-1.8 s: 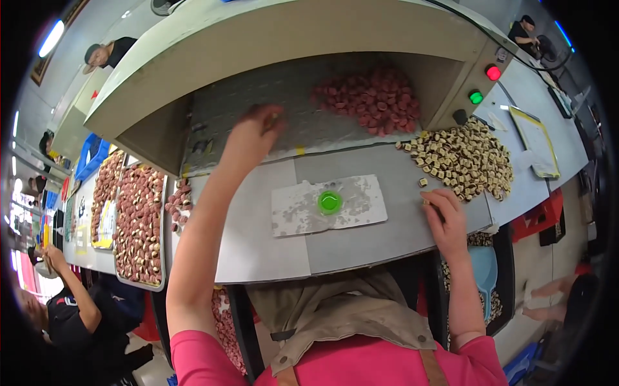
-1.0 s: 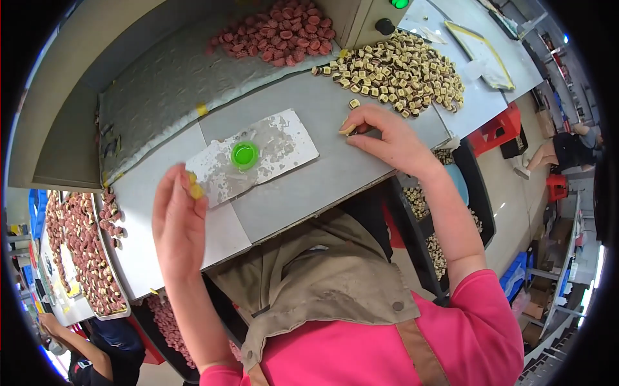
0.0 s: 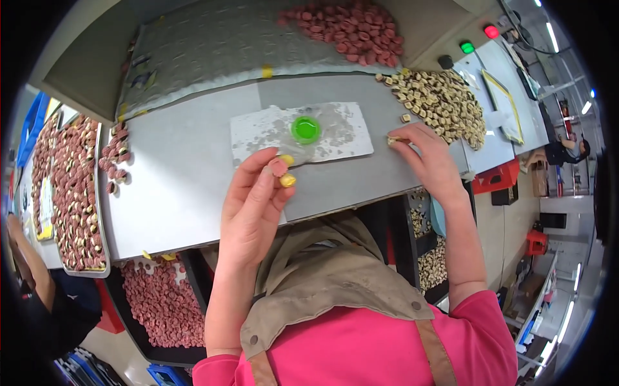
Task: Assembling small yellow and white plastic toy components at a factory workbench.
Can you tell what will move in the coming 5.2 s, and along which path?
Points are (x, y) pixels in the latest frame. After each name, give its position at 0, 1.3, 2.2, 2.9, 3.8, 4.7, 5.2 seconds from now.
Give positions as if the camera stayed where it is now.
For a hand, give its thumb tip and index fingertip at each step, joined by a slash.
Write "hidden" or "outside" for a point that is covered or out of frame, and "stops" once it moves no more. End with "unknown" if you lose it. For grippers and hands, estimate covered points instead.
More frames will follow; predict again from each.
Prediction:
cream and brown toy piece: (392, 142) hidden (288, 163) (297, 175) hidden hidden hidden
left hand: (264, 175)/(269, 152) (274, 174)/(272, 151) (272, 170)/(277, 151) (283, 177)/(283, 153) (328, 184)/(320, 155) (305, 177)/(302, 153) (299, 188)/(290, 168)
right hand: (397, 145)/(394, 134) (315, 135)/(308, 126) (294, 173)/(289, 157) (306, 185)/(305, 163) (328, 208)/(332, 180) (334, 198)/(327, 182) (346, 194)/(339, 177)

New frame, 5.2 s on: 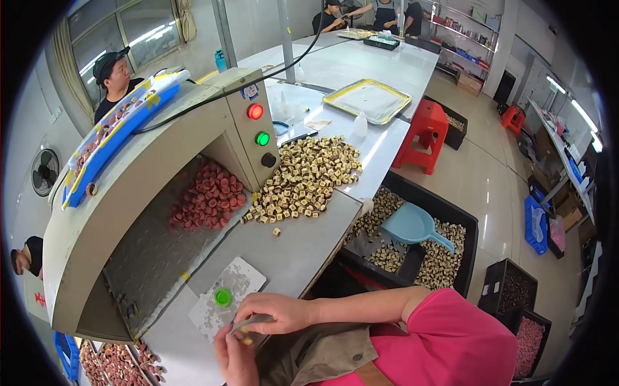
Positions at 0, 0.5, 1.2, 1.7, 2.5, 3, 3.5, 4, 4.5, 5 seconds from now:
translucent white squeeze bottle: (360, 125) (360, 125) (360, 125) (360, 121) (309, 161) (246, 276) (244, 282) (243, 284) (281, 208) (366, 126)
left hand: (231, 339)/(231, 326) (166, 362)/(156, 360) outside outside outside (207, 350)/(187, 342) (207, 351)/(187, 343) (206, 352)/(187, 344) (205, 355)/(188, 347) (202, 348)/(187, 341)
right hand: (252, 329)/(243, 323) (260, 319)/(254, 318) (379, 146)/(389, 136) (351, 126)/(367, 119) (308, 174)/(307, 160) (254, 286)/(246, 269) (252, 291)/(244, 274) (250, 292)/(244, 276) (284, 226)/(281, 210) (359, 134)/(368, 128)

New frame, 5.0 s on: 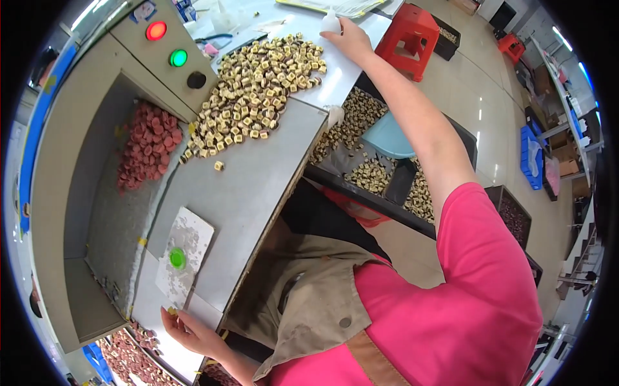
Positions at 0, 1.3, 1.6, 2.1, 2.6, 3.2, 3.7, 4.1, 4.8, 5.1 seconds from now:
left hand: (177, 318)/(163, 313) (278, 337)/(276, 333) (278, 314)/(272, 307) outside/(127, 363) unknown
right hand: (323, 33)/(335, 26) (336, 46)/(341, 43) (337, 50)/(341, 45) (342, 47)/(346, 46) (264, 120)/(257, 109) unknown

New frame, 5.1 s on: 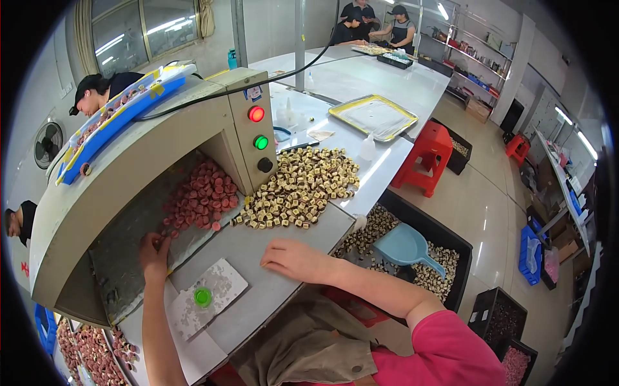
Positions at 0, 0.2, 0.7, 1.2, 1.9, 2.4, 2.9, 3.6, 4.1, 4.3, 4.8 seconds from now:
cream and brown toy piece: hidden hidden (261, 266) (265, 267) (260, 273) (201, 301) (199, 300) (200, 326) (234, 327) (237, 325) (227, 329)
pink round toy cap: hidden hidden hidden (197, 332) (197, 330) (195, 328) (196, 327) hidden hidden hidden (231, 327)
left hand: (164, 240)/(159, 240) (159, 241)/(154, 241) (152, 318)/(149, 306) (192, 340)/(188, 328) (187, 336)/(190, 322) (194, 334)/(191, 321) (193, 335)/(192, 321) (195, 336)/(193, 324) (220, 330)/(217, 309) (224, 327)/(220, 305) (216, 325)/(221, 311)
right hand: (269, 268)/(267, 263) (261, 270)/(259, 266) (264, 271)/(258, 266) (270, 271)/(264, 265) (264, 275)/(257, 269) (205, 297)/(198, 293) (204, 300)/(198, 297) (204, 332)/(197, 325) (234, 339)/(224, 325) (238, 337)/(229, 324) (233, 337)/(225, 322)

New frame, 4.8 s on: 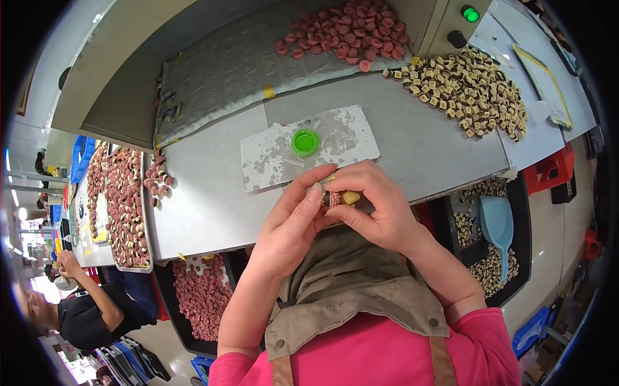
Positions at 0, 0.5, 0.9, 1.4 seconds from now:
left hand: (317, 188)/(327, 168) (320, 207)/(325, 184) (170, 179)/(163, 171) (280, 54)/(275, 46)
right hand: (330, 214)/(331, 188) (336, 215)/(331, 196) (426, 114)/(423, 95) (423, 109)/(422, 97)

